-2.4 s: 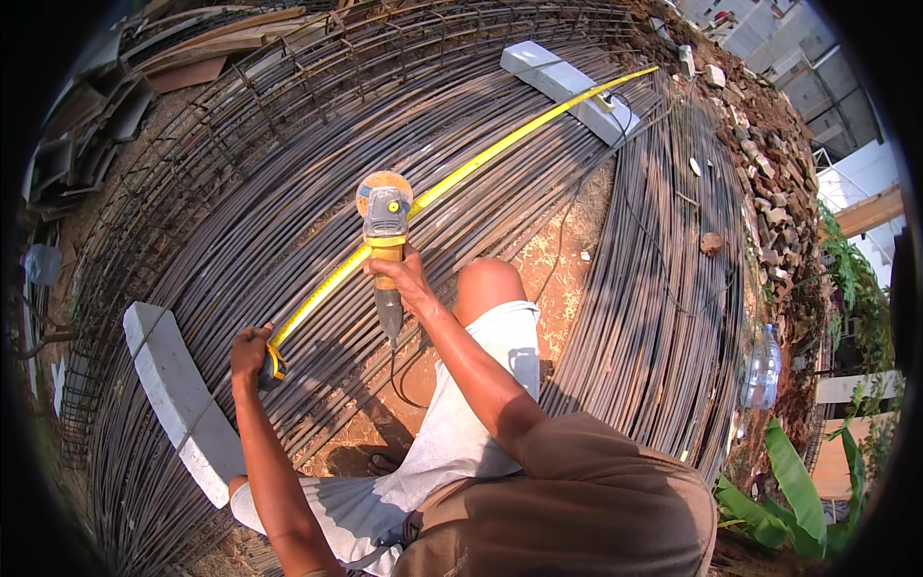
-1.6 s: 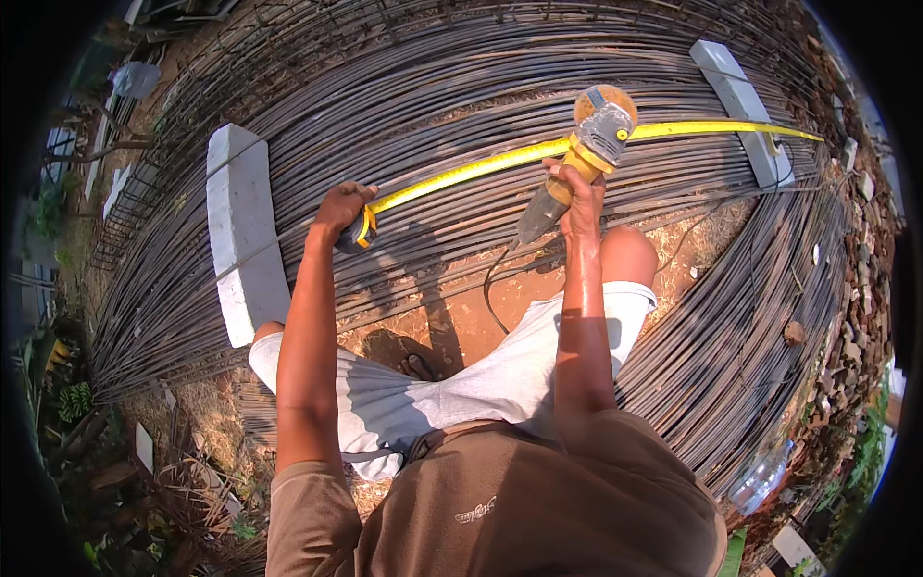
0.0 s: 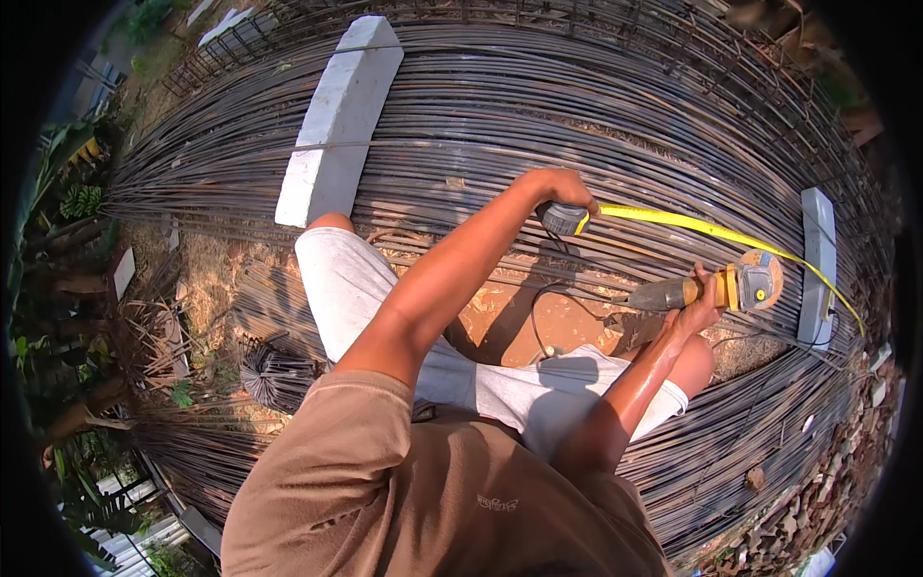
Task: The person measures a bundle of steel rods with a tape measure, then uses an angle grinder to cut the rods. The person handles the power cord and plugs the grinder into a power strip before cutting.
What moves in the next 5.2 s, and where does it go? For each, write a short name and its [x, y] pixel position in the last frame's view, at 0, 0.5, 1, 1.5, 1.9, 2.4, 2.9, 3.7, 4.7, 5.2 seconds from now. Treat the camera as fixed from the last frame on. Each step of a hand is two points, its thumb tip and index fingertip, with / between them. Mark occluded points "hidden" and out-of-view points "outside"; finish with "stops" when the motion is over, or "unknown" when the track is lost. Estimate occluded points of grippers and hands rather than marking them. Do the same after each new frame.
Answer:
yellow angle grinder: [712, 288] [712, 292] [703, 280] [676, 260] [640, 248] [618, 232] [597, 221] [572, 214] [549, 217] [550, 216]
yellow tape measure: [564, 218] [515, 240] [500, 251] [481, 260] [463, 265] [469, 297] stops
left hand: [605, 223]/[596, 225] [551, 237]/[549, 239] [534, 243]/[529, 248] [519, 246]/[501, 243] [503, 254]/[478, 245] [554, 250]/[549, 243] [546, 281]/[540, 244] [549, 292]/[544, 255] [480, 150]/[461, 146] [482, 150]/[461, 147]
right hand: [703, 272]/[716, 268] [707, 278]/[713, 271] [694, 268]/[705, 262] [666, 254]/[676, 238] [636, 242]/[633, 222] [612, 237]/[609, 207] [578, 212]/[584, 209] [547, 210]/[551, 208] [527, 218]/[540, 212] [529, 218]/[543, 211]

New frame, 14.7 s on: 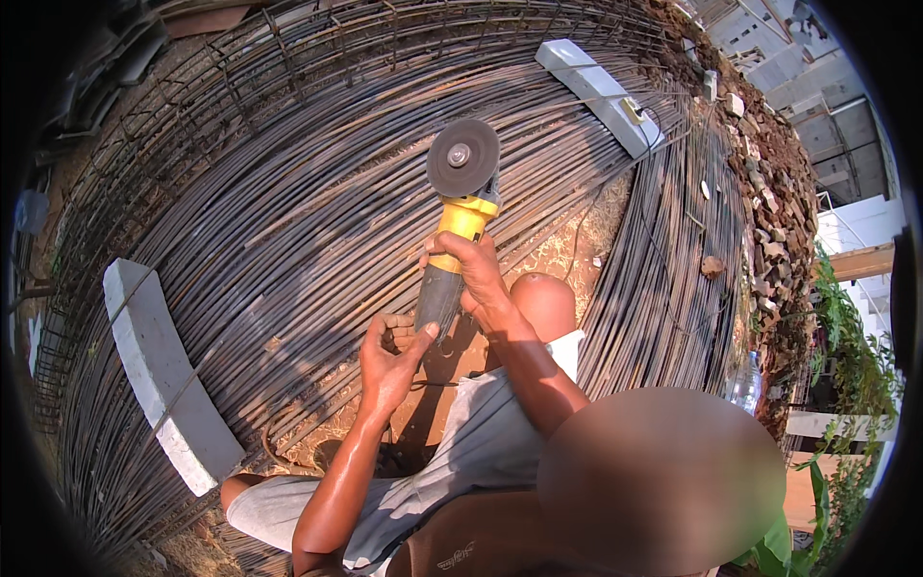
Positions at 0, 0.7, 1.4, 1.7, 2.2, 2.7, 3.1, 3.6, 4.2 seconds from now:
yellow angle grinder: [459, 231] [501, 204] [578, 209] [581, 218] [574, 214] stops
thin steel rod: [477, 146] [477, 146] [477, 146] [477, 146] [482, 151] [476, 131] [477, 134] [470, 127] [448, 93]
left hand: [432, 329]/[413, 328] [445, 253]/[435, 283] [430, 198]/[410, 196] [433, 200]/[406, 215] [426, 193]/[406, 216] [415, 176]/[399, 193] [412, 183]/[390, 197] [402, 179]/[385, 192] [363, 125]/[345, 127]
right hand: [436, 241]/[436, 237] [480, 201]/[481, 202] [563, 207]/[558, 208] [566, 214]/[558, 215] [560, 210]/[557, 213] [558, 211]/[553, 212] [556, 210]/[552, 210] [553, 208]/[548, 209] [552, 215]/[547, 216]

